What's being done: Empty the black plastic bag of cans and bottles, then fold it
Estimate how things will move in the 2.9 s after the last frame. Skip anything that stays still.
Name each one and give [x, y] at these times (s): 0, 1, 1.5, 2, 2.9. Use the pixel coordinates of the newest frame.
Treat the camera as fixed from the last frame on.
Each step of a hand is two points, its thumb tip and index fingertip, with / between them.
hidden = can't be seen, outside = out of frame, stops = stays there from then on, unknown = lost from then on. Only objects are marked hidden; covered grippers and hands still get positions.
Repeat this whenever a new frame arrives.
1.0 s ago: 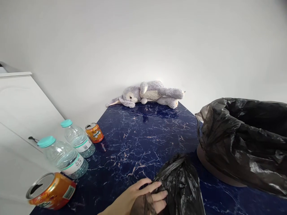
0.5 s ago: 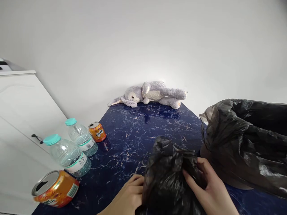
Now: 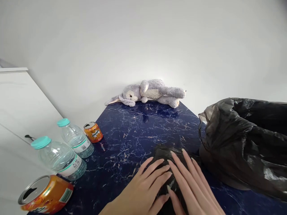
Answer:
black plastic bag: [171, 173] [173, 174] [169, 178] [177, 168] [170, 140]
left hand: [164, 195]/[176, 173] [165, 202]/[175, 173] outside/[168, 183] [161, 162]/[160, 151] [147, 144]/[145, 138]
right hand: [170, 186]/[169, 162] [160, 202]/[169, 172] unknown

